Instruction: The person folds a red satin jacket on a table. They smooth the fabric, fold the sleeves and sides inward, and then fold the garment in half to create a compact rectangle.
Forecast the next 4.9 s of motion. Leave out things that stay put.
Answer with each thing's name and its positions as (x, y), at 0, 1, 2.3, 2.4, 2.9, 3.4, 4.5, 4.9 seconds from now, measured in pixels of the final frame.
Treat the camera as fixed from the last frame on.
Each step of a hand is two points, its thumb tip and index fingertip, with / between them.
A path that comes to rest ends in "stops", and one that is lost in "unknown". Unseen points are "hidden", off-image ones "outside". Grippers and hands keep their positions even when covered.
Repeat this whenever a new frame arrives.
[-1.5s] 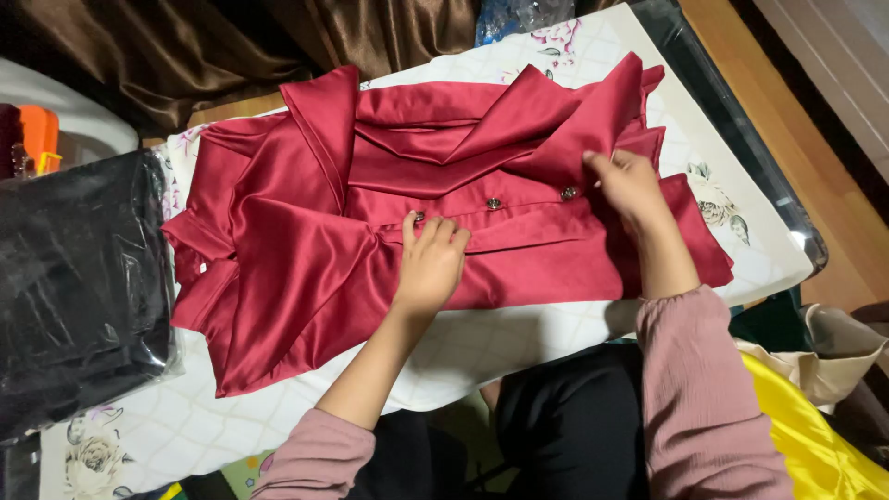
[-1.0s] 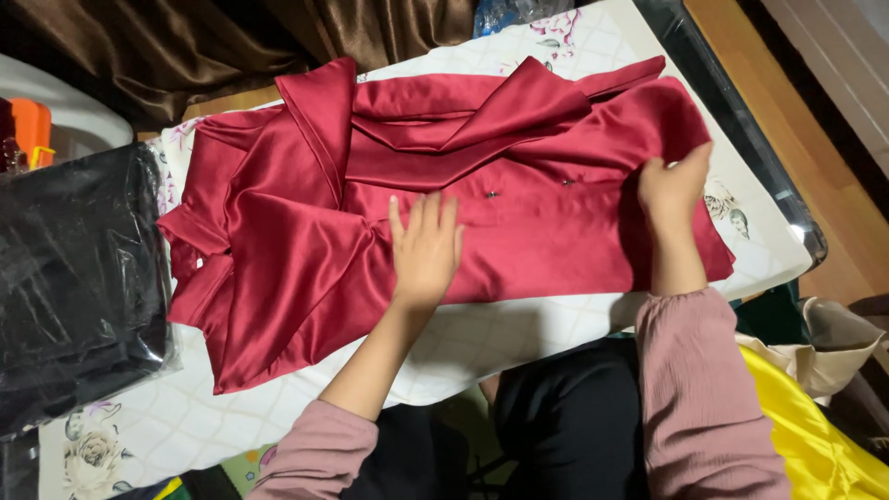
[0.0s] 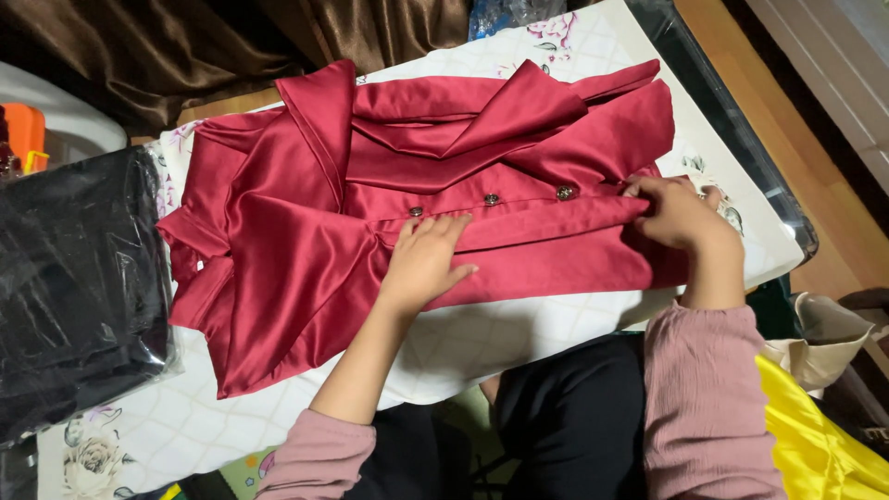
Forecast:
red satin jacket: (431, 203) (429, 215) (430, 210) (425, 209) (438, 210) (414, 218) (421, 220) (429, 215)
left hand: (470, 269)/(466, 211) (449, 262)/(452, 241) (465, 231)/(467, 201) (489, 246)/(504, 218) (498, 266)/(484, 219) (503, 287)/(498, 241) (228, 254)/(266, 264) (275, 245)/(273, 234)
right hand: (646, 229)/(628, 202) (684, 164)/(692, 178) (606, 189)/(622, 146) (534, 206)/(539, 167) (617, 237)/(621, 197) (549, 236)/(540, 199) (394, 305)/(380, 262) (394, 303)/(383, 257)

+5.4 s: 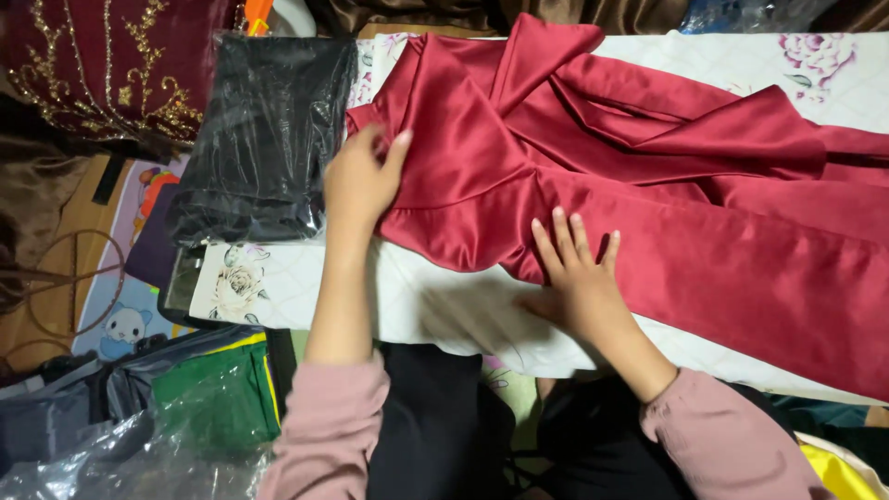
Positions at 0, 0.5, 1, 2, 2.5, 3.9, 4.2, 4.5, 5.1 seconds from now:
red satin jacket: (604, 183) (590, 186) (582, 193) (571, 200) (573, 196) (592, 198) (595, 219) (621, 204) (621, 200)
left hand: (409, 140)/(385, 137) (377, 181)/(370, 176) (359, 215)/(346, 213) (439, 235)/(408, 188) (407, 200)/(374, 174) (455, 231)/(440, 186) (440, 254)/(435, 210) (503, 249)/(525, 221) (603, 262)/(605, 222)
right hand: (524, 308)/(536, 225) (532, 282)/(537, 271) (551, 306)/(553, 303) (583, 203)/(597, 205) (596, 204)/(601, 199) (593, 250)/(613, 216) (569, 236)/(600, 203) (527, 233)/(550, 195) (723, 294)/(730, 254)

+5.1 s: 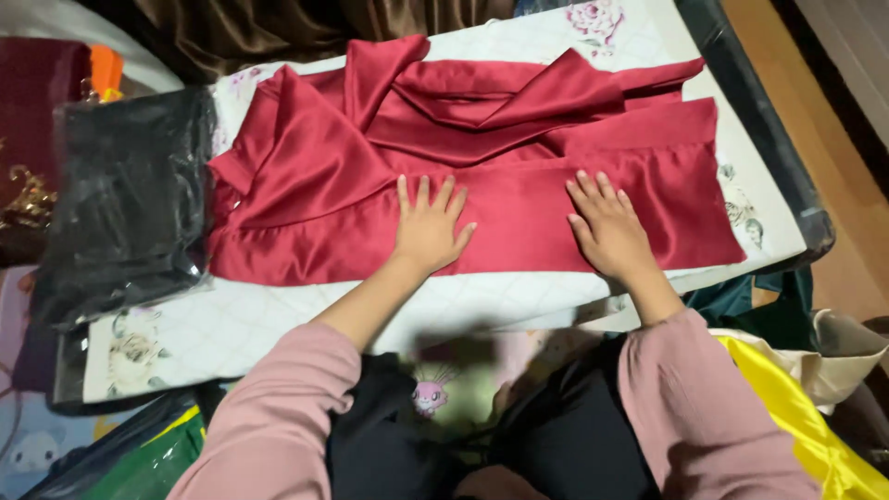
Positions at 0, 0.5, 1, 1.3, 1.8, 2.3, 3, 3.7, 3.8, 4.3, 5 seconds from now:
red satin jacket: (465, 167) (468, 167) (474, 169) (477, 170) (466, 172) (471, 167) (462, 177) (479, 178) (481, 176) (464, 182) (428, 193)
left hand: (471, 225)/(463, 190) (506, 198)/(500, 171) (508, 182)/(501, 180) (507, 178)/(492, 165) (575, 184)/(572, 158) (561, 163)/(552, 150) (495, 222)/(497, 176) (502, 258)/(505, 213) (485, 253)/(481, 209) (460, 273)/(459, 231) (277, 265)/(263, 246)
right hand: (572, 219)/(567, 184) (614, 185)/(620, 151) (639, 167)/(644, 177) (691, 137)/(693, 122) (695, 173)/(697, 154) (724, 141)/(741, 134) (660, 199)/(672, 165) (611, 210)/(614, 175) (657, 202)/(678, 169) (451, 249)/(449, 209) (438, 263)/(438, 219)

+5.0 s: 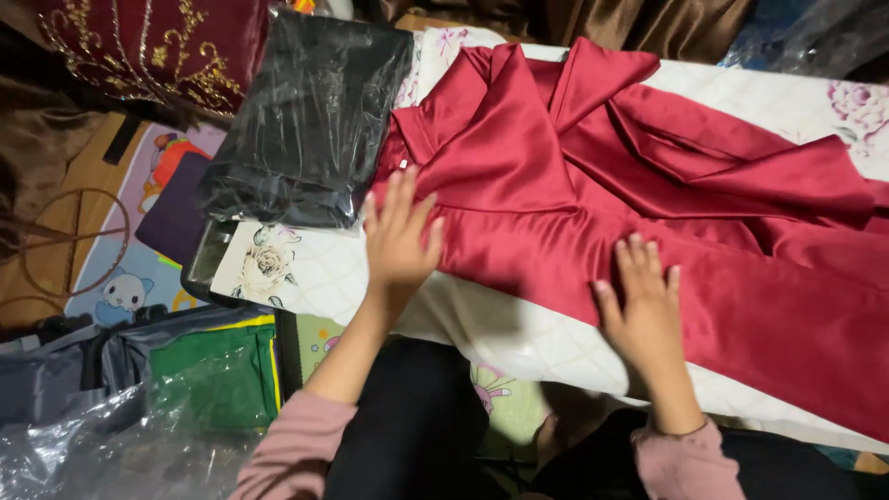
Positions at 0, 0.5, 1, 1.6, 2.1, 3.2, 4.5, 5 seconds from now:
red satin jacket: (632, 215) (629, 220) (611, 255) (619, 235) (618, 251) (641, 255) (671, 259) (691, 260)
left hand: (441, 218)/(435, 194) (412, 225)/(388, 209) (385, 271)/(357, 277) (486, 311)/(505, 273) (490, 308)/(506, 269) (482, 295)/(482, 260) (490, 214)/(486, 232) (496, 235)/(526, 230)
right hand: (597, 286)/(617, 242) (522, 296)/(516, 264) (548, 337)/(534, 330) (478, 124)/(513, 105) (558, 186)/(558, 202) (749, 293)/(713, 271) (762, 331)/(733, 311) (798, 340)/(769, 307)

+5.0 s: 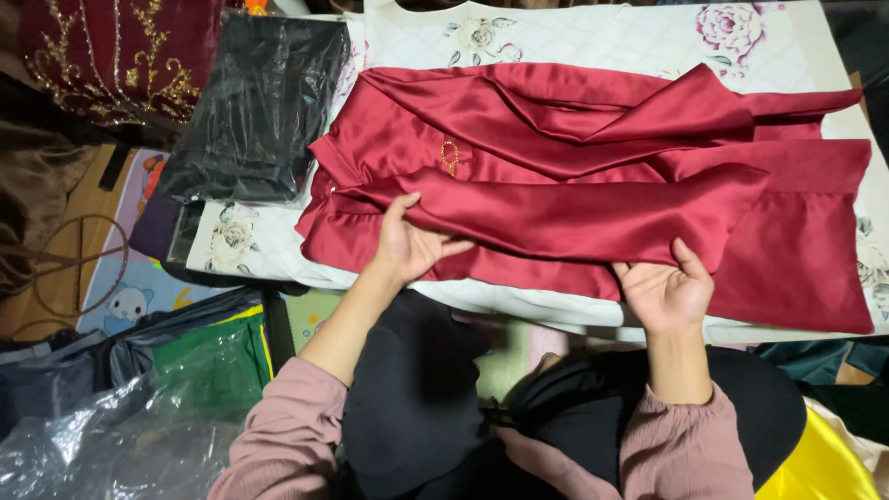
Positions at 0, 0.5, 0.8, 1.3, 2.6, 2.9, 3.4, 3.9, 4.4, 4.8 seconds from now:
left hand: (414, 197)/(448, 193) (431, 216)/(451, 182) (428, 233)/(438, 216) (439, 242)/(443, 236) (493, 201)/(485, 184) (489, 201)/(473, 195) (479, 237)/(483, 212) (497, 250)/(487, 240) (480, 233)/(494, 227) (486, 192)/(488, 189)
right hand: (680, 238)/(655, 216) (688, 243)/(661, 220) (685, 240)/(660, 223) (688, 252)/(681, 229) (743, 222)/(765, 253) (781, 211)/(798, 209) (776, 216)/(794, 214) (777, 218)/(794, 216) (787, 220)/(807, 216) (789, 219)/(807, 219)

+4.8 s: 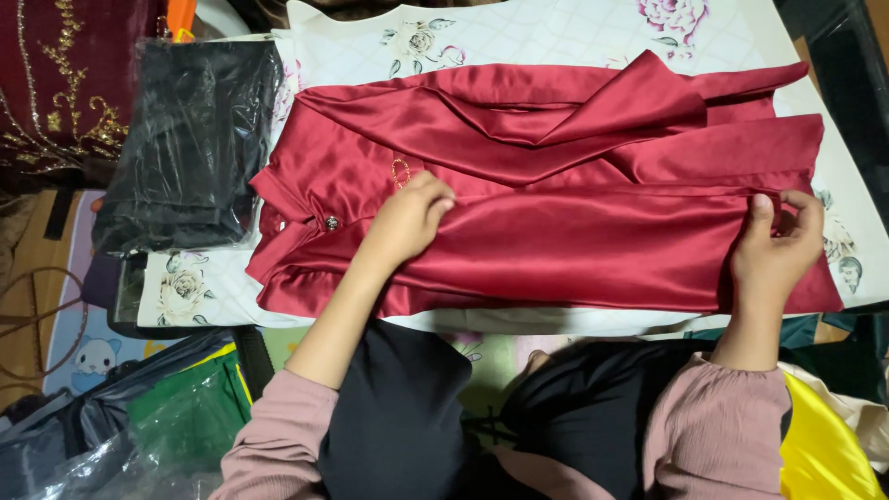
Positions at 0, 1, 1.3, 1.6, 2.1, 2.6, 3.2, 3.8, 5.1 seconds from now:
red satin jacket: (536, 187) (537, 189) (536, 187) (535, 189) (540, 191) (531, 181) (530, 188) (519, 198) (497, 200)
left hand: (443, 205)/(444, 201) (430, 206)/(424, 201) (441, 221)/(423, 222) (434, 219)/(424, 211) (432, 195)/(420, 197) (475, 276)/(489, 224) (503, 265)/(502, 215) (408, 281)/(404, 238) (390, 228)/(384, 235)
right hand: (758, 198)/(777, 197) (734, 185)/(752, 184) (671, 223)/(693, 183) (679, 212)/(691, 202) (697, 200)/(705, 201) (495, 266)/(495, 221) (624, 229)/(658, 187) (658, 222)/(693, 185) (430, 195)/(439, 192)

